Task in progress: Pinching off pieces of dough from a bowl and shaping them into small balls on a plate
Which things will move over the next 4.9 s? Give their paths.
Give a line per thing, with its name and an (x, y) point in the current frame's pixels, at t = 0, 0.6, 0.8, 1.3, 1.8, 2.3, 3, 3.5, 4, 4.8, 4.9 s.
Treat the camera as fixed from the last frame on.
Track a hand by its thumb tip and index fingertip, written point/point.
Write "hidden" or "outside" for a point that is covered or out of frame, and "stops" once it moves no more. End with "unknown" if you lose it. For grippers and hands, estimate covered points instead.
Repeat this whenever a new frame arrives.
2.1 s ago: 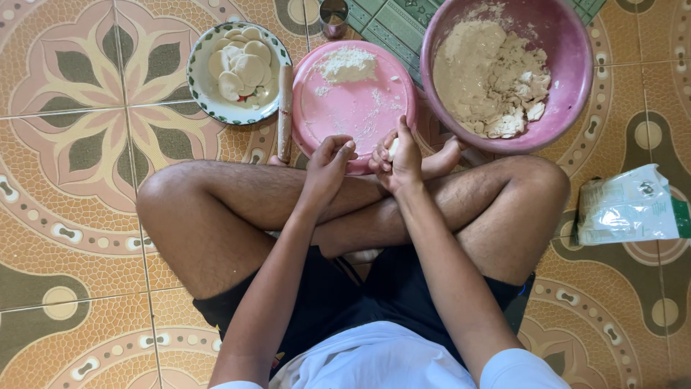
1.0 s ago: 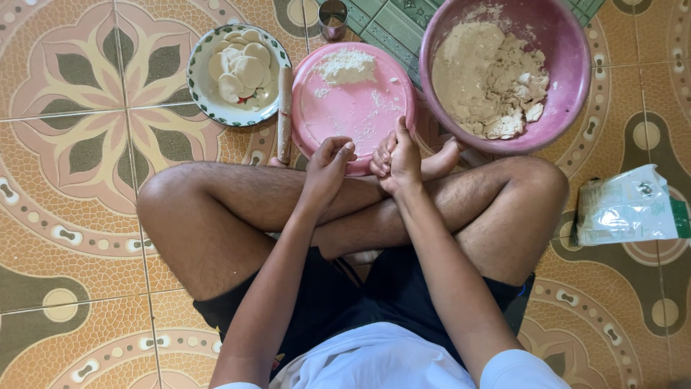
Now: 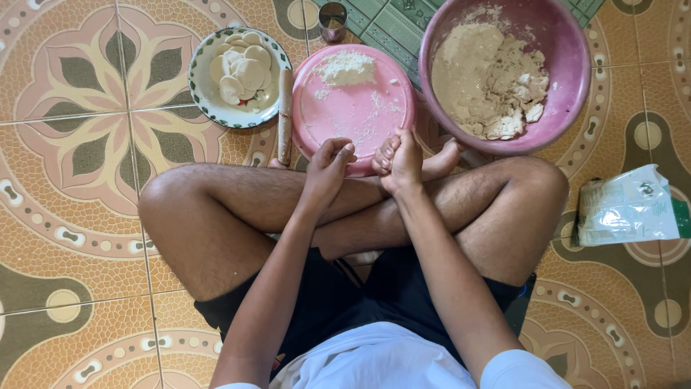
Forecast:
right hand: (400, 124)/(400, 146) (396, 119)/(381, 130) (394, 123)/(387, 139) (393, 128)/(388, 135) (387, 129)/(378, 130) (385, 132)/(381, 129) (404, 115)/(397, 150) (410, 116)/(383, 129) (400, 121)/(388, 139) (413, 118)/(401, 150) (410, 120)/(397, 143)

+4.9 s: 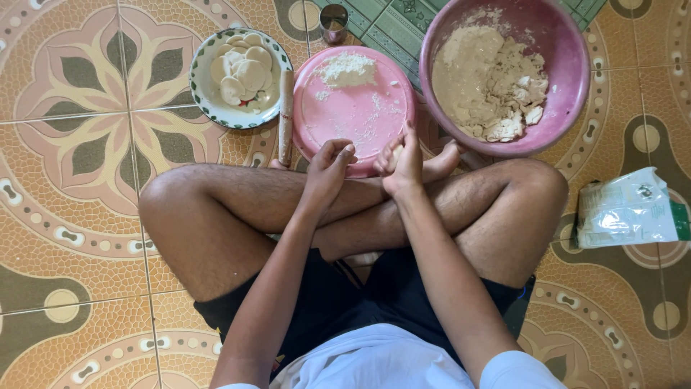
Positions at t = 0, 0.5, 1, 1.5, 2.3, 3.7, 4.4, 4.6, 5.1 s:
small white dough ball: (397, 152) (392, 147) (394, 152) (380, 153) (380, 139) (391, 151) (387, 143) (387, 154) (392, 157)
right hand: (411, 120)/(398, 144) (421, 120)/(390, 132) (413, 115)/(392, 141) (399, 117)/(378, 137) (396, 121)/(381, 132) (406, 116)/(386, 145) (403, 119)/(377, 133) (413, 118)/(385, 137) (412, 117)/(392, 146)

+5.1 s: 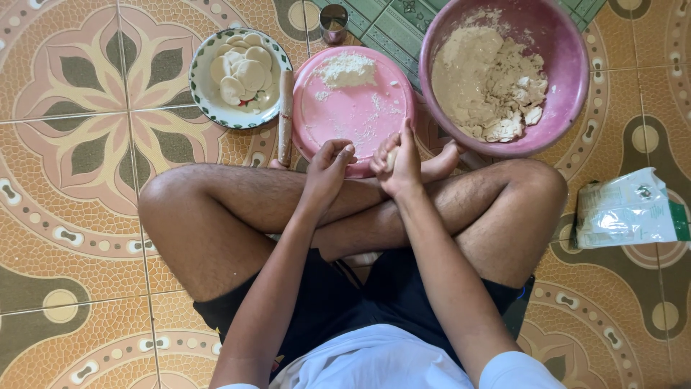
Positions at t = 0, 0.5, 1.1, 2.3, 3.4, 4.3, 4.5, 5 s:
small white dough ball: (392, 157) (390, 146) (389, 147) (386, 135) (391, 145) (382, 139) (389, 141) (391, 143)
right hand: (413, 117)/(392, 145) (414, 117)/(386, 134) (414, 117)/(391, 136) (403, 119)/(381, 127) (413, 118)/(379, 133) (399, 117)/(374, 131) (407, 114)/(378, 136) (397, 123)/(392, 128)

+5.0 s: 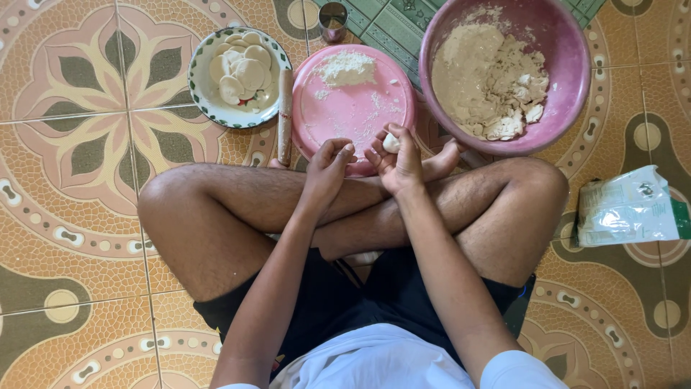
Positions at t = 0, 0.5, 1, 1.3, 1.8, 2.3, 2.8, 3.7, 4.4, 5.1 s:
small white dough ball: (391, 143) (395, 147) (381, 148) (397, 158) (380, 132) (380, 136) (380, 139) (382, 141) (391, 150) (388, 143)
right hand: (397, 122)/(391, 127) (413, 114)/(391, 142) (399, 117)/(383, 131) (412, 118)/(397, 152) (398, 117)/(379, 123) (409, 115)/(398, 149) (388, 122)/(379, 125) (393, 116)/(380, 124) (408, 114)/(389, 137) (406, 113)/(392, 151)

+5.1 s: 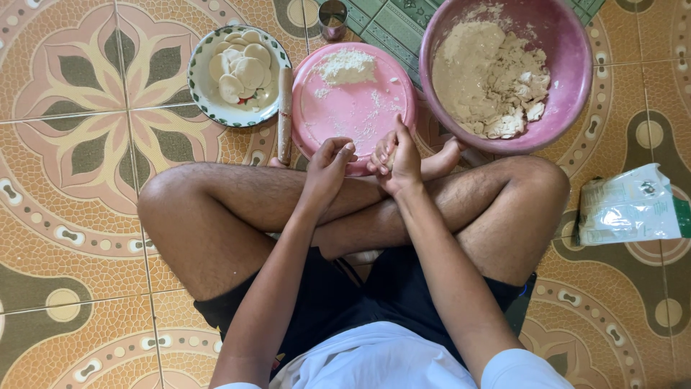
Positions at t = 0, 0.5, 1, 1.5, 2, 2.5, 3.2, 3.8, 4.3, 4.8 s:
right hand: (405, 113)/(392, 150) (405, 116)/(376, 131) (408, 116)/(395, 149) (404, 114)/(376, 127) (412, 114)/(393, 143) (405, 111)/(376, 135) (389, 120)/(378, 124) (408, 111)/(385, 144) (386, 121)/(375, 124) (406, 111)/(393, 143)

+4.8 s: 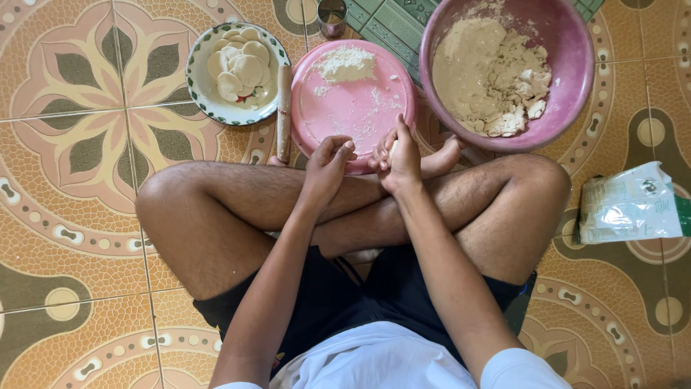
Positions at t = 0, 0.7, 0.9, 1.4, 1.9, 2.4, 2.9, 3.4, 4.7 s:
small white dough ball: (378, 144) (381, 150) (381, 145) (382, 132) (392, 153) (381, 133) (389, 146) (381, 130) (389, 132)
right hand: (405, 111)/(392, 143) (394, 113)/(376, 136) (404, 113)/(390, 148) (404, 111)/(372, 124) (408, 112)/(388, 147) (400, 113)/(373, 127) (410, 112)/(385, 141) (397, 116)/(380, 128) (412, 113)/(374, 126)

